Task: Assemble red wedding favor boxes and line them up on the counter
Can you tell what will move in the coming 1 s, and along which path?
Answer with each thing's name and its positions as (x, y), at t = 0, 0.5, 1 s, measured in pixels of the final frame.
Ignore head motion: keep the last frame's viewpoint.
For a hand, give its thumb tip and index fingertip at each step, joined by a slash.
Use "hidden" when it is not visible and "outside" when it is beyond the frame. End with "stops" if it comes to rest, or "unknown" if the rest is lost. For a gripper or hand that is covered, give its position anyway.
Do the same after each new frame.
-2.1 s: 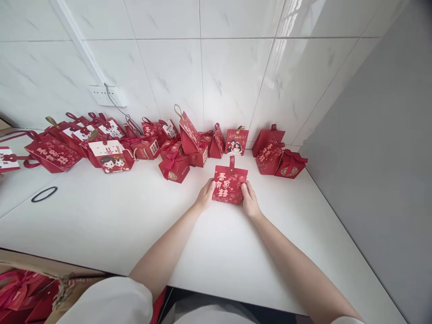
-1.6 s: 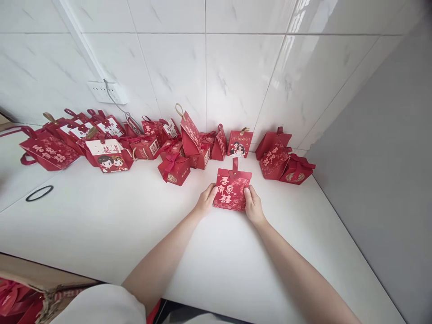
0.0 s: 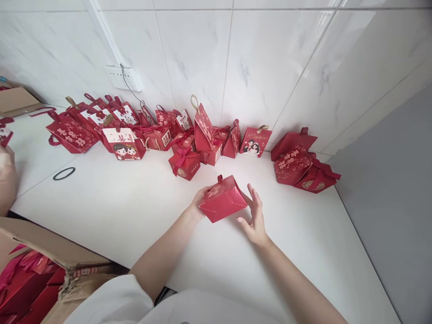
red floral favor box with red loop: (223, 200) (220, 191) (199, 210)
left hand: (216, 187)/(220, 188) (207, 178)/(211, 175) (206, 196)/(202, 181)
right hand: (239, 217)/(254, 190) (237, 219)/(231, 208) (226, 236)/(216, 231)

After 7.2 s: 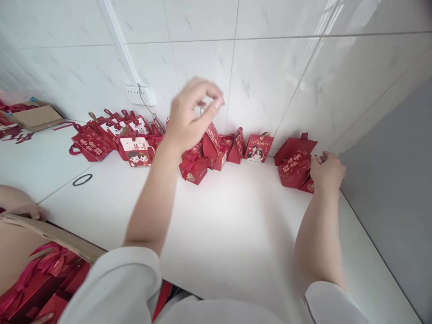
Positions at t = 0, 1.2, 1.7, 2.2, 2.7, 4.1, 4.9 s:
red floral favor box with red loop: (296, 170) (243, 178) (244, 173) (243, 174) (250, 176) (248, 170) (247, 162)
left hand: (217, 102)/(216, 108) (244, 171)/(237, 175) (243, 166)/(234, 173) (245, 169)/(237, 175) (248, 174)/(239, 179) (238, 166)/(238, 164) (235, 165)/(234, 171)
right hand: (315, 154)/(322, 154) (257, 172)/(254, 174) (255, 169)/(247, 170) (255, 168)/(247, 169) (253, 164)/(250, 167) (255, 169)/(253, 167) (254, 170)/(252, 174)

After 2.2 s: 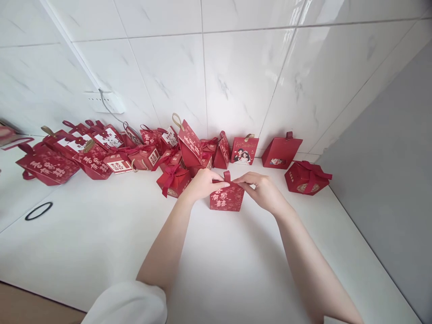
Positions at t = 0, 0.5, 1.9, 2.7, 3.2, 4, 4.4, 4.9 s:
red floral favor box with red loop: (226, 196) (235, 200) (234, 184) (233, 174) (237, 169) (228, 169) (236, 171) (231, 175)
left hand: (231, 184)/(222, 192) (235, 189)/(225, 196) (224, 177)/(224, 174) (222, 176)/(221, 182) (236, 191)/(220, 168) (228, 183)/(218, 167) (222, 176)/(231, 174) (220, 176)/(222, 178)
right hand: (242, 182)/(233, 183) (238, 179)/(235, 182) (243, 179)/(241, 176) (243, 179)/(241, 183) (246, 180)/(248, 172) (238, 185)/(241, 194) (252, 177)/(248, 171) (248, 179)/(244, 182)

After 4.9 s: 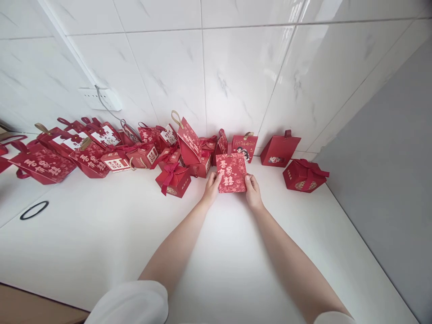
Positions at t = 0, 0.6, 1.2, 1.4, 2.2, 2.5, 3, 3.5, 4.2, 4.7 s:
red floral favor box with red loop: (231, 173) (230, 178) (229, 192) (229, 192) (226, 193) (228, 191) (227, 189) (224, 189) (231, 190) (229, 190)
left hand: (219, 174)/(222, 176) (219, 174)/(215, 170) (227, 177)/(231, 181) (232, 180)/(232, 181) (232, 173)/(219, 182) (230, 177)/(228, 178) (230, 175)/(229, 177) (226, 172)/(221, 179) (232, 177)/(231, 172) (231, 179)/(229, 179)
right hand: (247, 177)/(243, 180) (242, 180)/(244, 179) (236, 183)/(239, 182) (237, 182)/(241, 178) (231, 188)/(227, 183) (236, 184)/(235, 174) (235, 185)/(234, 172) (230, 185)/(229, 172) (235, 177)/(237, 172) (235, 177)/(234, 176)

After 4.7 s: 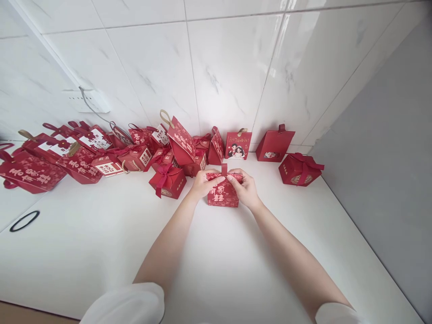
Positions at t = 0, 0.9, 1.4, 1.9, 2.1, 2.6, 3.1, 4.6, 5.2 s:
red floral favor box with red loop: (223, 190) (225, 174) (227, 172) (230, 179) (228, 182) (229, 181) (230, 181) stops
left hand: (225, 178)/(224, 178) (213, 172)/(216, 169) (213, 173)/(216, 174) (223, 184)/(217, 170) (227, 192)/(223, 175) (228, 191)/(224, 175) (228, 191)/(224, 175) (228, 191)/(224, 176) (236, 193)/(231, 184)
right hand: (229, 176)/(229, 175) (238, 175)/(233, 171) (240, 175)/(241, 165) unknown

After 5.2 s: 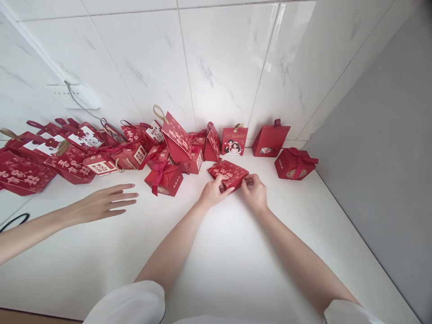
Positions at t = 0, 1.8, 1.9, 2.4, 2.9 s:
red hexagonal box with ribbon bow: (165, 178) (118, 188) (101, 191) (81, 196) (81, 196)
left hand: (233, 189)/(228, 180) (132, 191)/(111, 175) (116, 193)/(88, 180) (185, 146)/(163, 139) unknown

